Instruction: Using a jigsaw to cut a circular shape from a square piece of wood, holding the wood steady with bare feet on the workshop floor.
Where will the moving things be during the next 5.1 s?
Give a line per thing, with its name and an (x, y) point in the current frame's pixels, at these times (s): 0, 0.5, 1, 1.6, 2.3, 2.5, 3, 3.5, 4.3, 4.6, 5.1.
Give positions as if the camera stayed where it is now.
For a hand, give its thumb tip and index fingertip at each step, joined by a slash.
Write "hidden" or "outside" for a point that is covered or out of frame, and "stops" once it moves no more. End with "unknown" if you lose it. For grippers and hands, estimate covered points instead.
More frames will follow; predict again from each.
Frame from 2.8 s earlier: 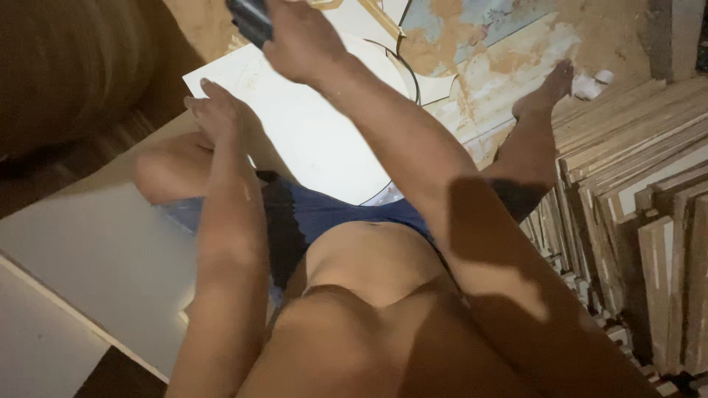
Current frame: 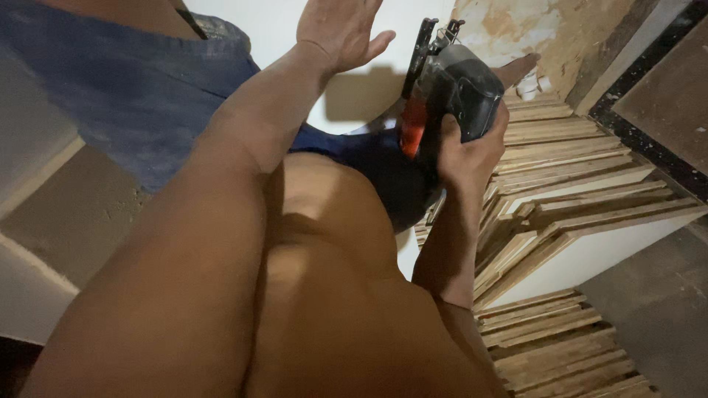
black and red jigsaw: (451, 91) (454, 85) (456, 77) (459, 69) (464, 58) (467, 53) (472, 45) (475, 29) (479, 11) outside outside
right hand: (452, 118)/(492, 94) (455, 113)/(491, 90) (458, 105)/(498, 80) (459, 95)/(506, 69) (465, 87)/(516, 52) (467, 80)/(522, 45) (471, 73)/(532, 34) (479, 60)/(527, 20) (482, 38)/outside (487, 31)/outside (487, 14)/outside

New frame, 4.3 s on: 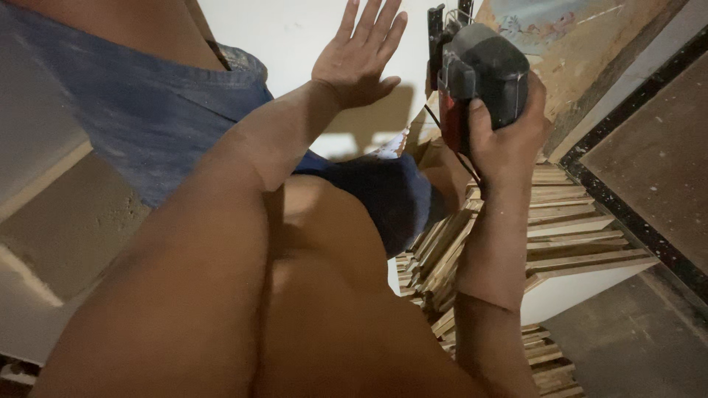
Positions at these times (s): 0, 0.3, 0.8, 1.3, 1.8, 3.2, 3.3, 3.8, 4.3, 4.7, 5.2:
black and red jigsaw: (479, 77) (480, 68) (482, 56) (482, 42) (478, 31) (469, 4) (469, 1) outside outside outside outside
right hand: (480, 101)/(521, 69) (484, 95)/(525, 61) (486, 83)/(524, 43) (487, 70)/(527, 28) (484, 58)/(523, 8) (481, 36)/outside (481, 33)/outside (485, 21)/outside (485, 19)/outside (478, 10)/outside (476, 4)/outside

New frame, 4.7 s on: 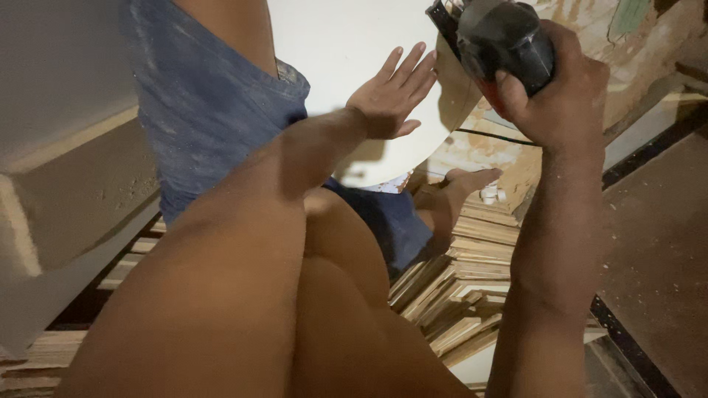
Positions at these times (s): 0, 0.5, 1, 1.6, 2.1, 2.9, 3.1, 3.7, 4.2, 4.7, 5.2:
black and red jigsaw: (499, 48) (498, 41) (496, 36) (493, 29) (494, 21) (483, 13) (482, 10) (470, 0) outside outside outside
left hand: (415, 126)/(434, 74) (416, 125)/(434, 74) (416, 125)/(435, 72) (418, 124)/(436, 72) (422, 124)/(439, 71) (422, 127)/(438, 81) (422, 127)/(435, 84) (423, 128)/(430, 90) (431, 122)/(407, 118) (421, 127)/(402, 122) outside
right hand: (505, 75)/(537, 29) (503, 71)/(533, 19) (501, 65)/(533, 14) (502, 59)/(531, 5) (502, 49)/outside (499, 44)/outside (495, 41)/outside (478, 32)/outside (449, 13)/outside outside outside

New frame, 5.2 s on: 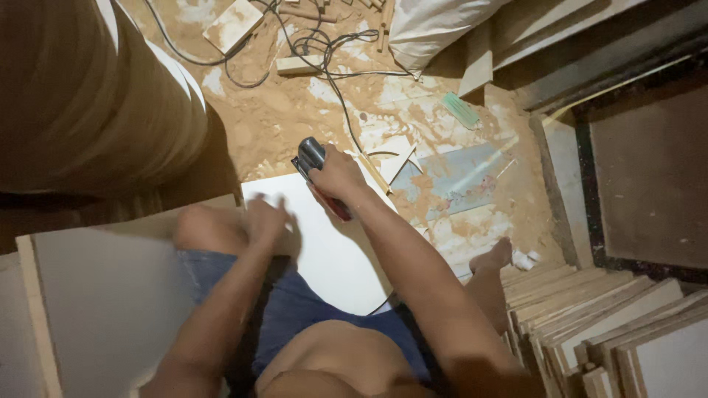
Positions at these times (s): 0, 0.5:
left hand: (284, 204)/(265, 205) (242, 177)/(248, 191)

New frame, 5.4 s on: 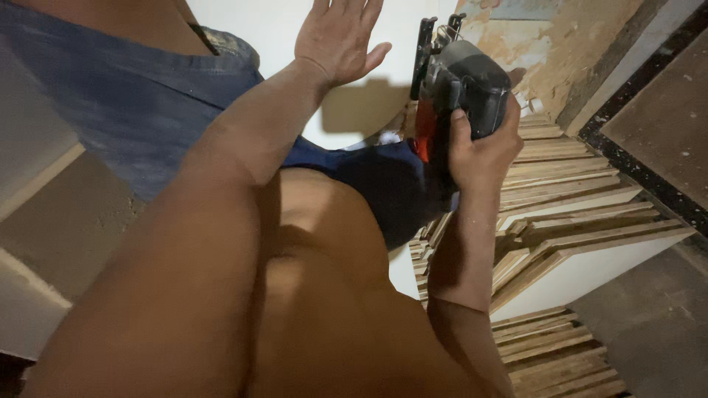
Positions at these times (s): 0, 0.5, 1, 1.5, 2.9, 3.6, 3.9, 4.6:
black and red jigsaw: (460, 87) (464, 81) (467, 74) (467, 65) (472, 44) (474, 33) (475, 29) (473, 8)
right hand: (462, 113)/(504, 90) (466, 106)/(506, 77) (468, 100)/(517, 67) (471, 88)/(511, 59) (475, 70)/(516, 32) (476, 59)/(516, 22) (478, 56)/(519, 17) (481, 42)/outside

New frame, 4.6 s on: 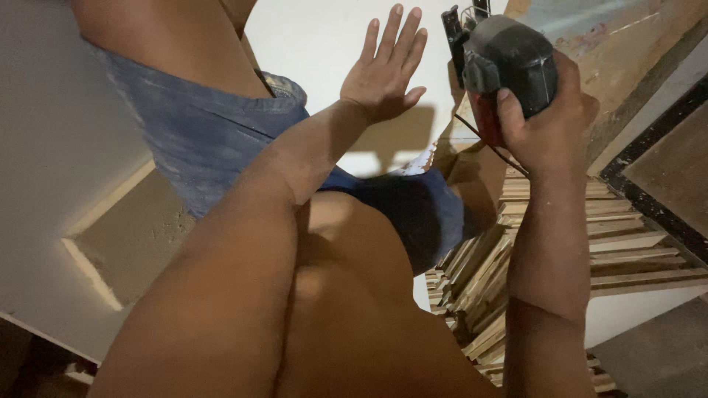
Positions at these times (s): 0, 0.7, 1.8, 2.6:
black and red jigsaw: (503, 66) (502, 49) (493, 27) (493, 17)
right hand: (509, 95)/(551, 55) (506, 77)/(547, 31) (502, 53)/outside (503, 41)/outside

